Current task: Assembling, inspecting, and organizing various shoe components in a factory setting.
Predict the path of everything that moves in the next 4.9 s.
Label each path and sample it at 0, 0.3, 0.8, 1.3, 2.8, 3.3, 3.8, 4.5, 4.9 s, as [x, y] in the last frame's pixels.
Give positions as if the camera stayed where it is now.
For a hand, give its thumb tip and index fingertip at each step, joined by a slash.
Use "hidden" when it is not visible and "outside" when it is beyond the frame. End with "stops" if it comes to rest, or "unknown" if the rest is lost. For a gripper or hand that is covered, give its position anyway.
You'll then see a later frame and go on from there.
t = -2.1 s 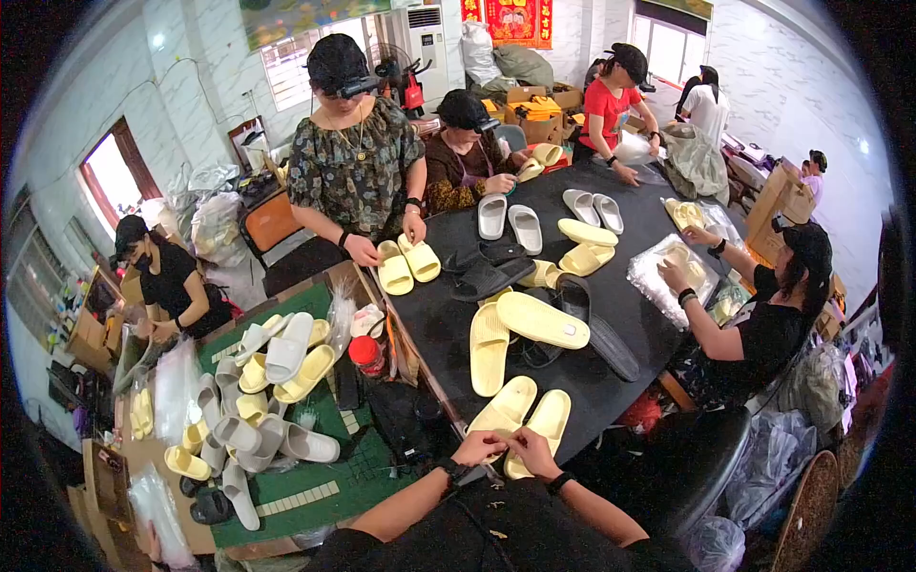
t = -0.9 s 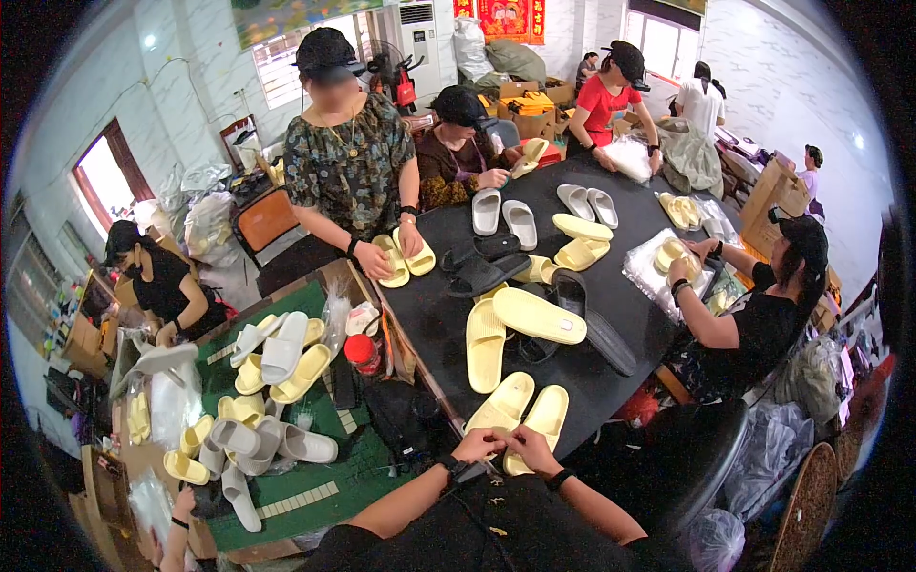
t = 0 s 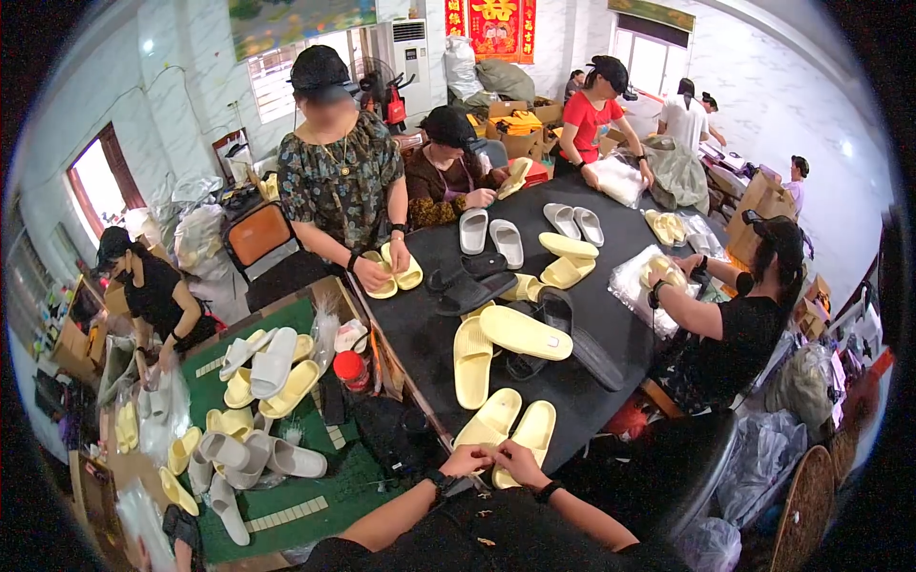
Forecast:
pair of yellow slippers: [507, 433] [507, 433] [507, 433] [507, 433] [499, 439] [515, 377] [273, 402] [288, 380] [288, 380]
pair of yellow slippers: [663, 275] [663, 275] [663, 275] [663, 275] [663, 275] [663, 275] [663, 275] [663, 275] [504, 329]
left hand: [493, 459]/[493, 458] [492, 459]/[494, 457] [490, 459]/[491, 456] [488, 459]/[486, 459] [257, 420]/[260, 416] [310, 549]/[314, 548] outside/[348, 571] [347, 521]/[350, 521] [372, 498]/[374, 499]
right hand: [496, 454]/[500, 453] [496, 454]/[500, 454] [494, 455]/[497, 454] [492, 455]/[496, 453] [491, 435]/[494, 433] [525, 374]/[528, 378] [287, 444]/[262, 416] [468, 428]/[460, 416] [526, 342]/[529, 327]

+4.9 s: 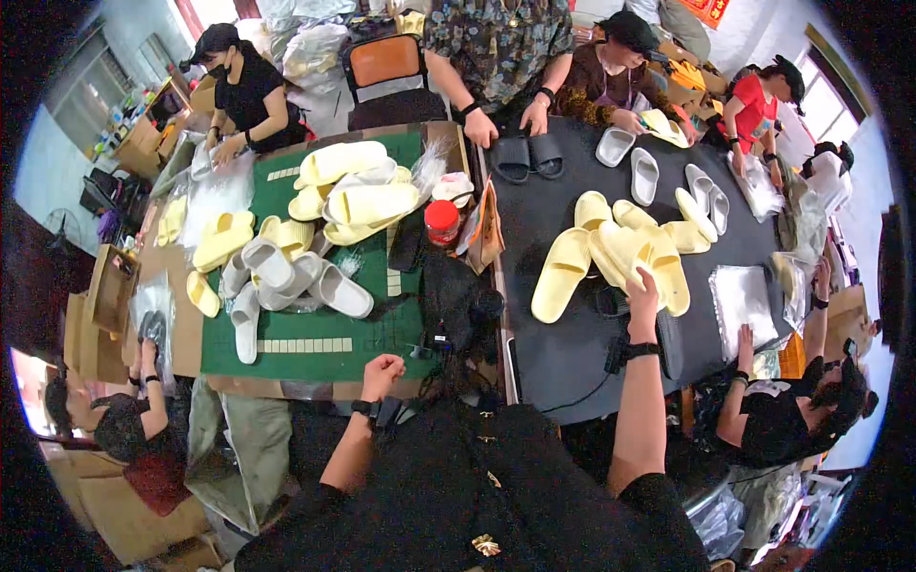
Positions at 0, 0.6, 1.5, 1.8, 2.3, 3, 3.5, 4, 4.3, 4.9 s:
pair of yellow slippers: [640, 263] [616, 287] [560, 352] [562, 356] [554, 353] [560, 359] [554, 368] stops
left hand: [401, 360]/[402, 361] [401, 355]/[402, 357] [546, 362]/[545, 368] [544, 330]/[546, 335] [553, 370]/[566, 348] [551, 362]/[563, 352] [528, 354]/[538, 349] [532, 353]/[531, 345] [537, 356]/[533, 348] [509, 346]/[511, 343]
right hand: [629, 283]/[638, 269] [656, 319]/[644, 325] [568, 374]/[567, 355] [568, 385]/[563, 381] [640, 394]/[635, 396] [690, 360]/[687, 355] [647, 337]/[645, 336] [636, 341]/[634, 343] [634, 341]/[634, 343] [610, 346]/[611, 348]

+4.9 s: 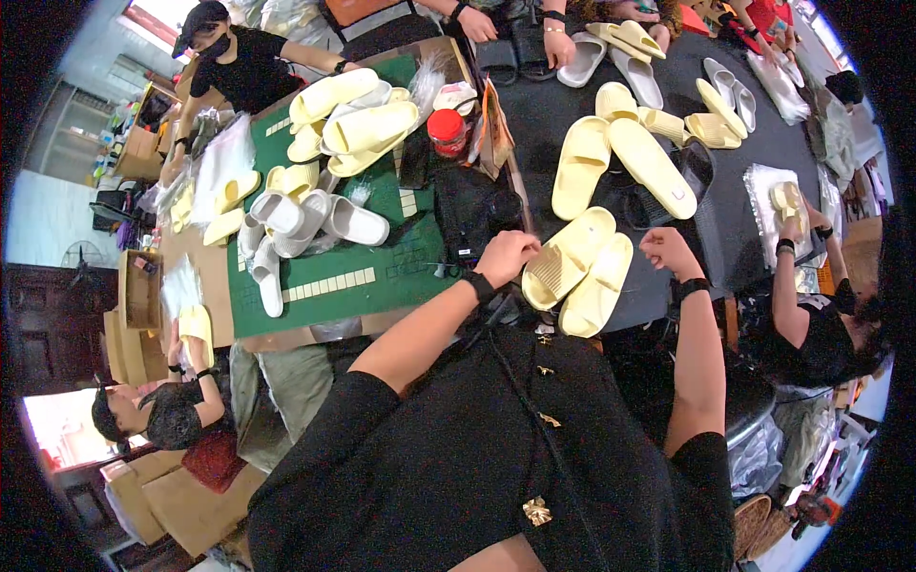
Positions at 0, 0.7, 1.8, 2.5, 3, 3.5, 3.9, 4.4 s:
left hand: [535, 252]/[536, 249] [523, 276]/[522, 273] [536, 293]/[532, 293] [542, 303]/[537, 307] [552, 317]/[547, 320] [550, 309]/[545, 312] [555, 324]/[550, 323] [558, 325]/[553, 329]
right hand: [644, 246]/[645, 249] [610, 257]/[609, 259] [602, 280]/[602, 283] [603, 282]/[603, 282] [596, 278]/[597, 285] stops

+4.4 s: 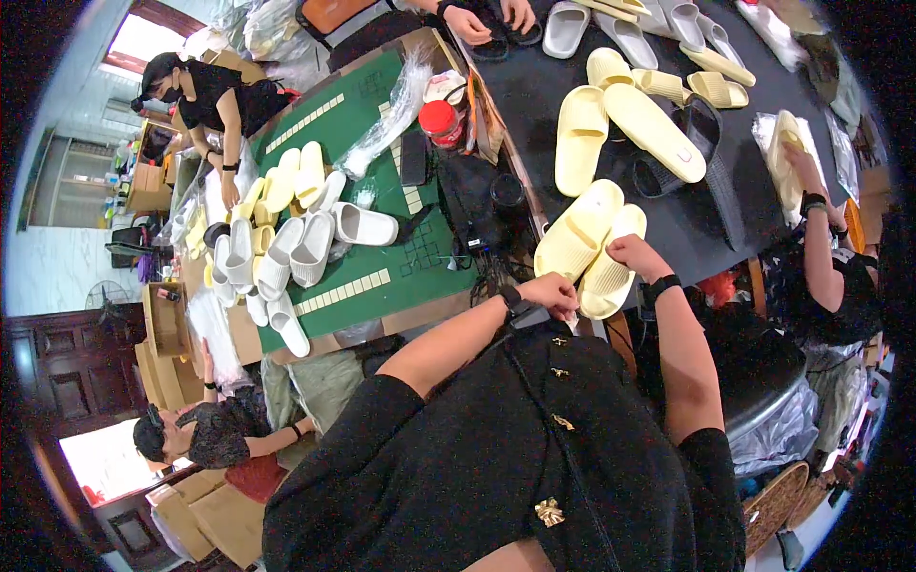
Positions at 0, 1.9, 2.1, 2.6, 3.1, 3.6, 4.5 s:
left hand: [577, 304]/[572, 308] [575, 256]/[582, 261] [574, 259]/[580, 262] [574, 267]/[572, 264] [580, 271]/[581, 270] stops
right hand: [610, 253]/[613, 259] [586, 271]/[592, 270] [587, 269]/[595, 272] [587, 271]/[593, 273] [592, 269]/[595, 266] [593, 267]/[597, 266] [589, 261]/[595, 262]

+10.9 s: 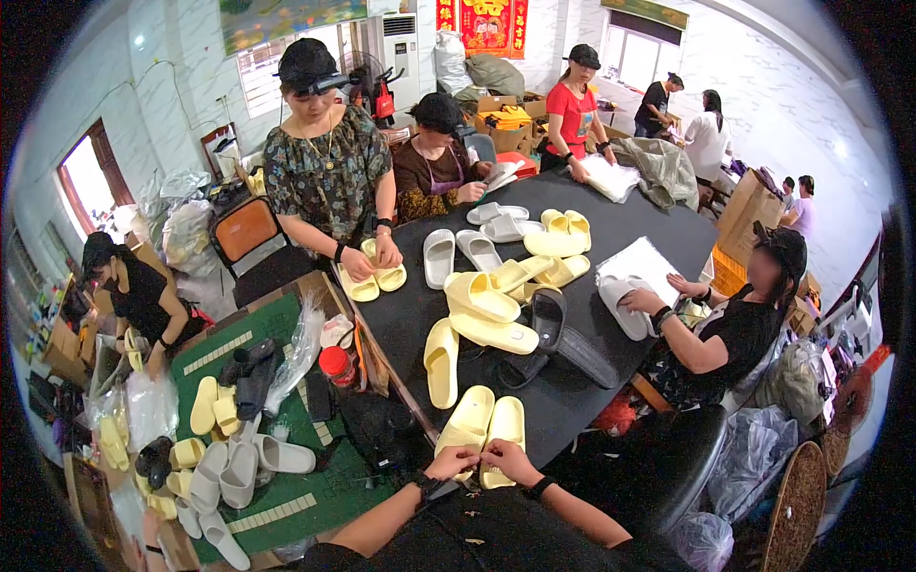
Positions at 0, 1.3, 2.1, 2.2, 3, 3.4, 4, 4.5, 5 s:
pair of yellow slippers: [482, 435] [483, 441] [525, 392] [501, 374] [224, 493] [185, 502] stops
pair of light gray slippers: [628, 306] [628, 306] [628, 306] [628, 306] [628, 306] [628, 306] [418, 321] [457, 342] [468, 467]
left hand: [478, 458]/[480, 460] [467, 410]/[469, 411] [511, 392]/[504, 390] [480, 375]/[475, 364] [214, 525]/[199, 523] [310, 478]/[309, 471] [358, 480]/[358, 474] [369, 493]/[367, 487] [427, 454]/[424, 446]
right hand: [482, 454]/[486, 455] [542, 441]/[539, 449] [623, 434]/[620, 438] [606, 427]/[603, 429] [533, 383]/[529, 389] [527, 411]/[524, 413] [482, 324]/[477, 321] [506, 318]/[504, 314] [527, 429]/[523, 421]

